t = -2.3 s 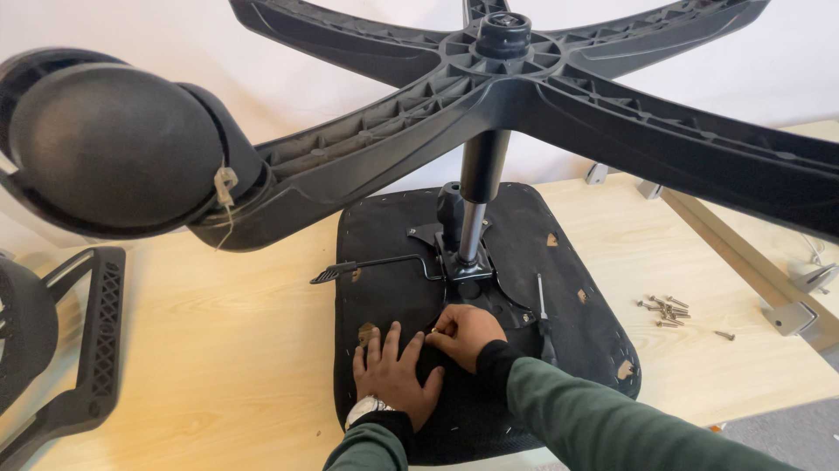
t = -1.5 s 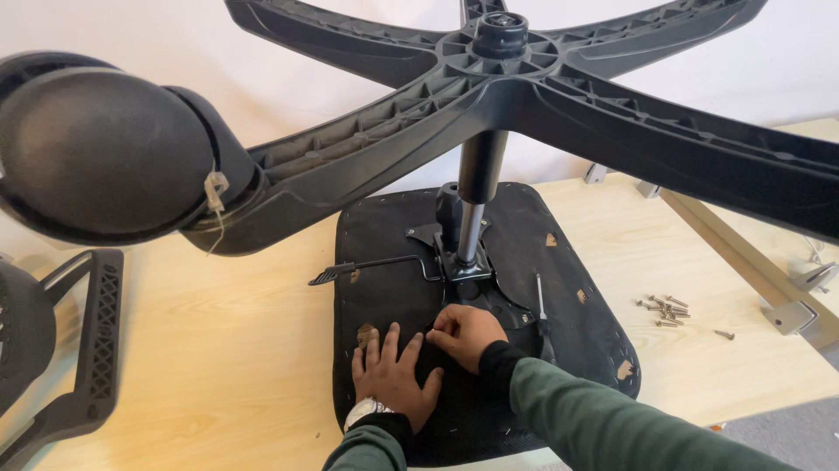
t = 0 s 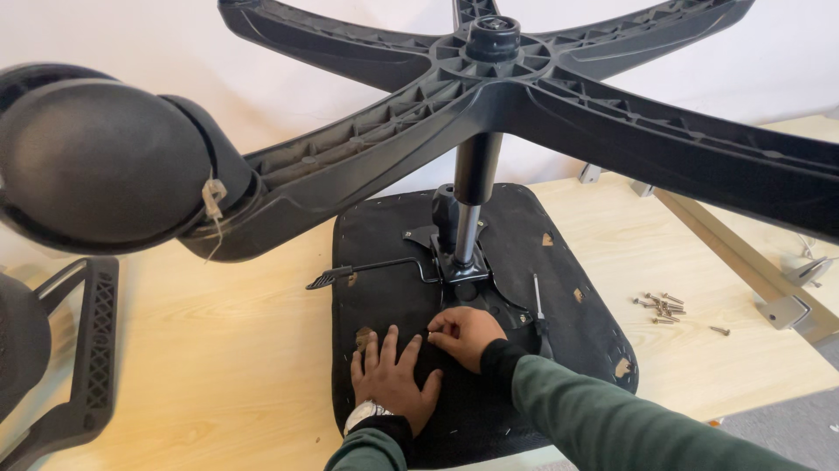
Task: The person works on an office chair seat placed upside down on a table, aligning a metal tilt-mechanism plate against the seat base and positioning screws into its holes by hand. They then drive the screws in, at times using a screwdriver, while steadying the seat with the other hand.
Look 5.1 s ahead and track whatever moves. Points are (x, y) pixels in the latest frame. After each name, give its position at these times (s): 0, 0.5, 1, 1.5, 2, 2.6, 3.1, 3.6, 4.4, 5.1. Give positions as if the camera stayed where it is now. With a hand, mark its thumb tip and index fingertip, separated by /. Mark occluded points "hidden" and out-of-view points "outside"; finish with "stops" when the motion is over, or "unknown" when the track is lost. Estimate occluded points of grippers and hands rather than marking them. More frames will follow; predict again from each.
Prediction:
left hand: (436, 375)/(414, 336) (435, 375)/(414, 333) (435, 374)/(414, 335) (435, 375)/(415, 334) (436, 376)/(414, 334) (435, 375)/(413, 332) (435, 376)/(404, 330) stops
right hand: (433, 338)/(434, 328) (422, 330)/(445, 333) (436, 338)/(429, 322) (425, 336)/(445, 336) (424, 333)/(443, 322) (426, 336)/(444, 335) (419, 328)/(444, 328) (434, 339)/(431, 329) (425, 330)/(438, 316) (422, 336)/(446, 337)

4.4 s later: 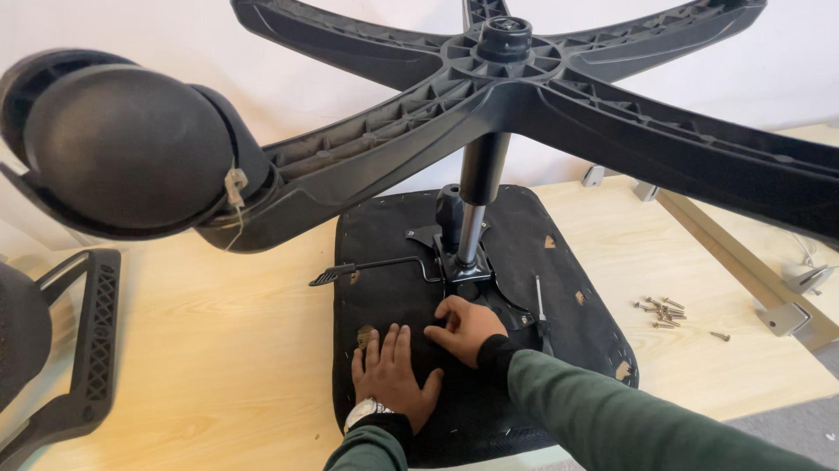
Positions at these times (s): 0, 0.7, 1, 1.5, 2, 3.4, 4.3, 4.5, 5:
right hand: (428, 331)/(441, 317) (425, 336)/(448, 338) (416, 334)/(448, 335) (436, 337)/(432, 329) (421, 335)/(447, 334) (420, 335)/(446, 331) (431, 339)/(441, 332) (425, 336)/(448, 337) (432, 340)/(439, 327)

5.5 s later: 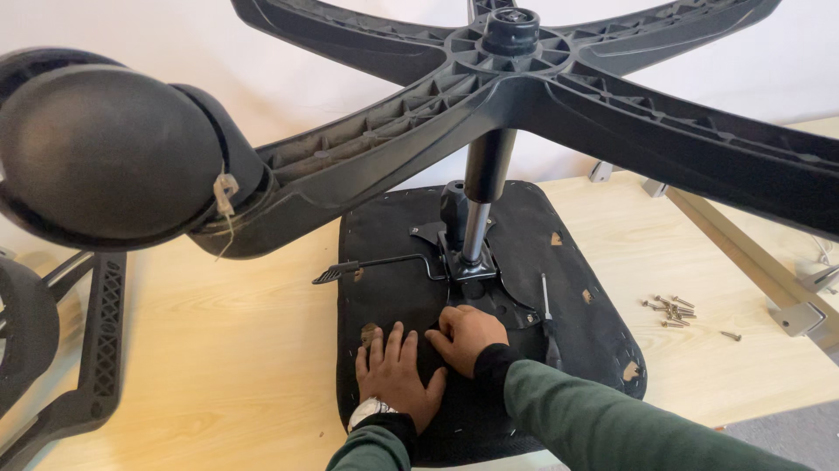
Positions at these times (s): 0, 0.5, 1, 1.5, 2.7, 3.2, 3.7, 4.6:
black-handled screwdriver: (548, 324) (548, 324) (548, 324) (548, 324) (548, 324) (548, 324) (561, 320) (520, 335)
right hand: (431, 335)/(450, 337) (427, 333)/(449, 330) (434, 338)/(445, 332) (429, 339)/(450, 336) (435, 359)/(445, 352) (525, 373)/(531, 325) (556, 364)/(564, 336) (534, 348)/(530, 329)

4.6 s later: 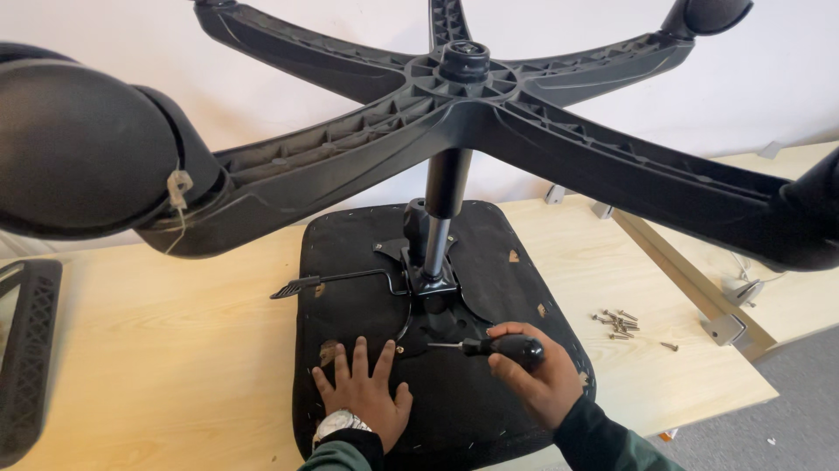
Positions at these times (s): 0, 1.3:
black-handled screwdriver: (482, 347) (450, 334)
right hand: (496, 359)/(493, 341) (456, 327)/(455, 319)

